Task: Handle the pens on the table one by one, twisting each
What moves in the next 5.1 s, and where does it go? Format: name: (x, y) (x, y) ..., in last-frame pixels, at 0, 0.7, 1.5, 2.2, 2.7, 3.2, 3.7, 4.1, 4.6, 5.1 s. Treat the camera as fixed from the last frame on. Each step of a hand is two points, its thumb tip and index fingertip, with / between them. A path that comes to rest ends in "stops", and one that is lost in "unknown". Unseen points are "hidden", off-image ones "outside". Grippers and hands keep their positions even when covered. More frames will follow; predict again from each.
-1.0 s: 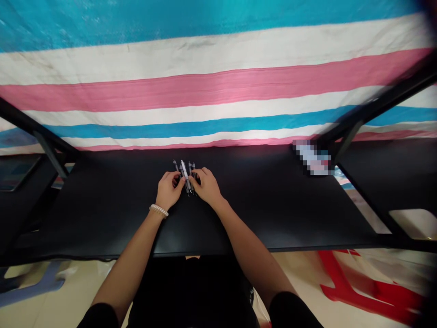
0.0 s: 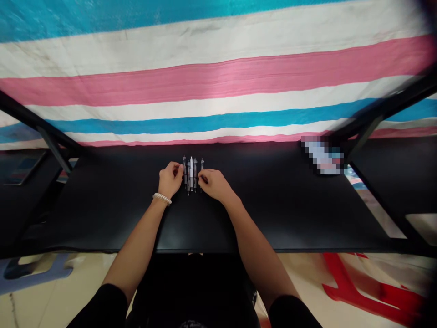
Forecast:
clear gray gel pen: (202, 173) (202, 161) (184, 163) (184, 164) (182, 163) (183, 165) (183, 165) (182, 165) (161, 178) (158, 173)
left hand: (182, 165)/(182, 168) (182, 162)/(180, 160) (180, 160)/(177, 161) (178, 160)/(177, 160) (173, 158)/(172, 159) (178, 159)/(177, 160) (178, 160)/(177, 160) (177, 159)/(176, 160) (145, 157)/(148, 172) (159, 167)/(153, 159)
right hand: (200, 179)/(198, 182) (201, 174)/(201, 172) (193, 170)/(193, 164) (194, 170)/(196, 163) (195, 169)/(195, 166) (194, 169)/(193, 169) (195, 168)/(195, 173) (194, 169)/(194, 175) (197, 169)/(194, 175) (196, 181)/(194, 178)

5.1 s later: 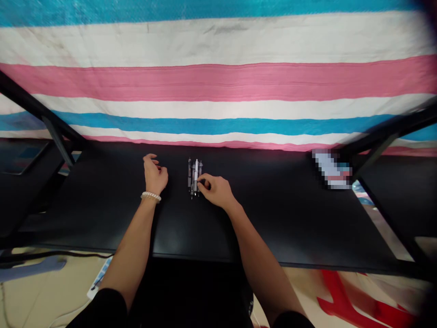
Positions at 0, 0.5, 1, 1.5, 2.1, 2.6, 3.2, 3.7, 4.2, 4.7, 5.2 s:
clear gray gel pen: (163, 173) (160, 168) (160, 164) stops
clear gray gel pen: (200, 176) (210, 170) (190, 172) (186, 167) (184, 167) (186, 169) (186, 169) (187, 173) (149, 175) (150, 173) (154, 163)
white pen: (196, 176) (196, 176) (196, 176) (196, 176) (196, 176) (196, 176) (196, 176) (196, 176) (196, 176) (196, 176) (202, 166)
left hand: (164, 167)/(158, 158) (164, 164)/(164, 161) (183, 161)/(181, 163) (177, 159)/(175, 161) (172, 157)/(171, 161) (176, 159)/(176, 160) (178, 159)/(177, 161) (169, 155)/(173, 159) (133, 157)/(137, 160) (139, 153)/(139, 156) (159, 156)/(156, 155)
right hand: (201, 184)/(198, 181) (207, 180)/(206, 178) (198, 175)/(195, 183) (199, 175)/(197, 172) (199, 176)/(198, 173) (198, 176)/(197, 174) (199, 175)/(198, 184) (195, 179)/(195, 183) (197, 179)/(197, 177) (195, 186)/(194, 187) (202, 175)/(204, 173)

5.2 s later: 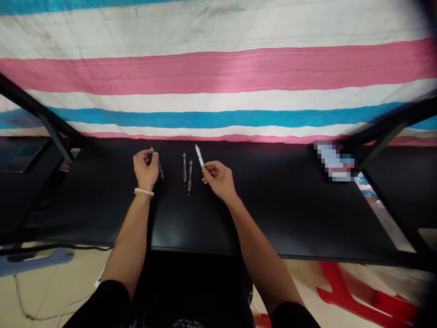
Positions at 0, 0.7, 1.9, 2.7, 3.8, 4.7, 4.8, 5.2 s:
white pen: (201, 160) (181, 160) (180, 161) (180, 161) (159, 168) (147, 166) (150, 160) (150, 160)
clear gray gel pen: (190, 178) (190, 178) (190, 178) (190, 178) (190, 178) (190, 173) (194, 170) (183, 165)
left hand: (158, 152)/(155, 151) (175, 153)/(175, 153) (171, 151)/(171, 153) (174, 152)/(173, 154) (150, 145)/(160, 156) (137, 145)/(134, 147) (138, 146)/(139, 148) (172, 151)/(172, 150)
right hand: (201, 169)/(203, 168) (195, 168)/(188, 172) (197, 168)/(196, 165) (197, 168)/(197, 168) (194, 171)/(193, 177) (189, 188)/(191, 189) (193, 185)/(193, 185) (192, 175)/(192, 173)

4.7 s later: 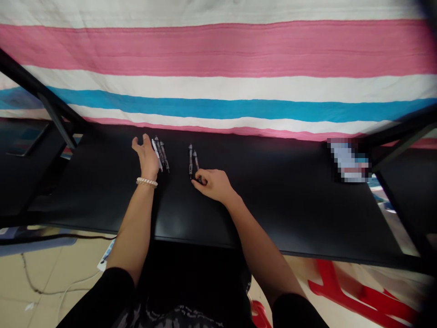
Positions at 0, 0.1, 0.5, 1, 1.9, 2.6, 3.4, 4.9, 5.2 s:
white pen: (156, 155) (163, 147) stops
clear gray gel pen: (197, 165) (201, 163) (191, 156) (191, 152) (188, 151) (192, 153) (170, 164) hidden (159, 156)
clear gray gel pen: (190, 160) (190, 160) (190, 160) (190, 160) (190, 160) (190, 160) (190, 160) (206, 156) (192, 158)
left hand: (142, 133)/(139, 135) (144, 134)/(143, 137) (180, 141)/(179, 140) (182, 141)/(177, 150) (172, 139)/(171, 147) (181, 142)/(177, 151) (151, 138)/(161, 146) (165, 143)/(161, 144) (183, 143)/(183, 143)
right hand: (194, 181)/(197, 181) (199, 178)/(199, 177) (200, 167)/(199, 165) (202, 164)/(204, 154) (205, 162)/(207, 158) (205, 161)/(203, 161) (200, 165)/(200, 166) (202, 167)/(203, 170) (199, 165)/(200, 164)

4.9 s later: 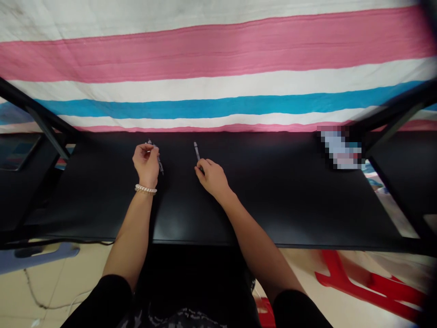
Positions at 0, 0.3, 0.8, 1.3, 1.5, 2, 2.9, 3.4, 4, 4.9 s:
clear gray gel pen: (198, 156) (183, 159) (184, 156) (184, 155) (183, 155) (183, 155) (186, 157) stops
left hand: (157, 147)/(153, 148) (174, 145)/(174, 145) (174, 144)/(175, 147) (171, 144)/(173, 146) (172, 144)/(173, 146) (168, 144)/(170, 146) (173, 145)/(176, 146) (175, 146)/(174, 143) (175, 146)/(171, 141) (181, 147)/(177, 144)
right hand: (196, 168)/(197, 170) (191, 165)/(193, 165) (195, 161)/(190, 159) (193, 164)/(193, 158) (194, 162)/(195, 160) (195, 162)/(195, 158) (194, 164)/(192, 161) (193, 166)/(194, 165) (193, 167)/(192, 167) (196, 161)/(195, 165)

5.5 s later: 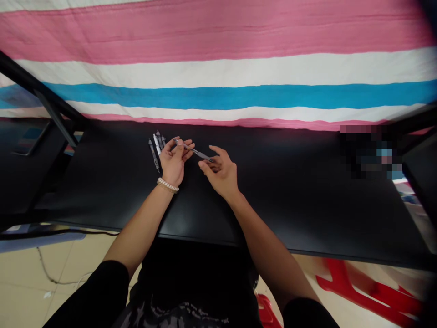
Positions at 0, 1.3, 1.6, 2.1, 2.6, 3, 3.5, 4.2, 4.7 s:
clear gray gel pen: (165, 141) (165, 141) (165, 141) (165, 141) (164, 153) (168, 157) (205, 167) (210, 168) (215, 164)
clear gray gel pen: (160, 141) (160, 141) (160, 141) (160, 141) (159, 151) (163, 152) (201, 162) (208, 158) (208, 158)
white pen: (158, 147) (158, 147) (158, 147) (158, 147) (159, 151) (163, 155) (199, 162) (203, 160) (203, 160)
clear gray gel pen: (154, 156) (154, 156) (154, 156) (154, 156) (156, 155) (161, 159) (195, 167) (198, 164) (199, 164)
clear gray gel pen: (195, 151) (164, 161) (137, 154) (152, 157) (153, 157) (158, 161) (192, 169) (194, 167) (195, 166)
left hand: (182, 137)/(179, 139) (141, 138)/(153, 141) (108, 128)/(124, 139) (136, 143)/(133, 139) (148, 153)/(151, 135) (155, 155)/(160, 139) (188, 163)/(198, 147) (188, 160)/(199, 147) (191, 160)/(200, 152)
right hand: (201, 161)/(203, 154) (205, 157)/(204, 162) (205, 158)/(204, 163) (202, 164)/(201, 166) (178, 153)/(167, 141) (170, 145)/(155, 137) (208, 153)/(194, 144) (214, 181)/(210, 171) (214, 179)/(209, 174)

